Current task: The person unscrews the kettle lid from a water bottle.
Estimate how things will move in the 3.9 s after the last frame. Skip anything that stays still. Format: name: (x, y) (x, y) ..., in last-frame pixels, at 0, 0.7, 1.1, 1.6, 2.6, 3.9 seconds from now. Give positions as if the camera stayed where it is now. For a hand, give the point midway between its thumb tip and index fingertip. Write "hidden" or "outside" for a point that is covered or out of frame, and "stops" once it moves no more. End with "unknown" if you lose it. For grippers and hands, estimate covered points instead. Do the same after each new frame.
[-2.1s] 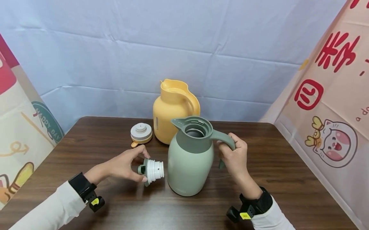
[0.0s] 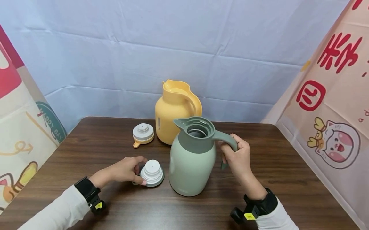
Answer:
green thermos jug: (193, 160) (203, 163) (213, 163) (223, 154) (231, 139) (237, 125)
white and green jug lid: (152, 173) (157, 175) (163, 175) (175, 169) (194, 155) (204, 141)
left hand: (151, 173) (156, 176) (162, 175) (174, 169) (193, 158) (203, 147)
right hand: (228, 147) (238, 150) (251, 149) (261, 143) (271, 132) (273, 121)

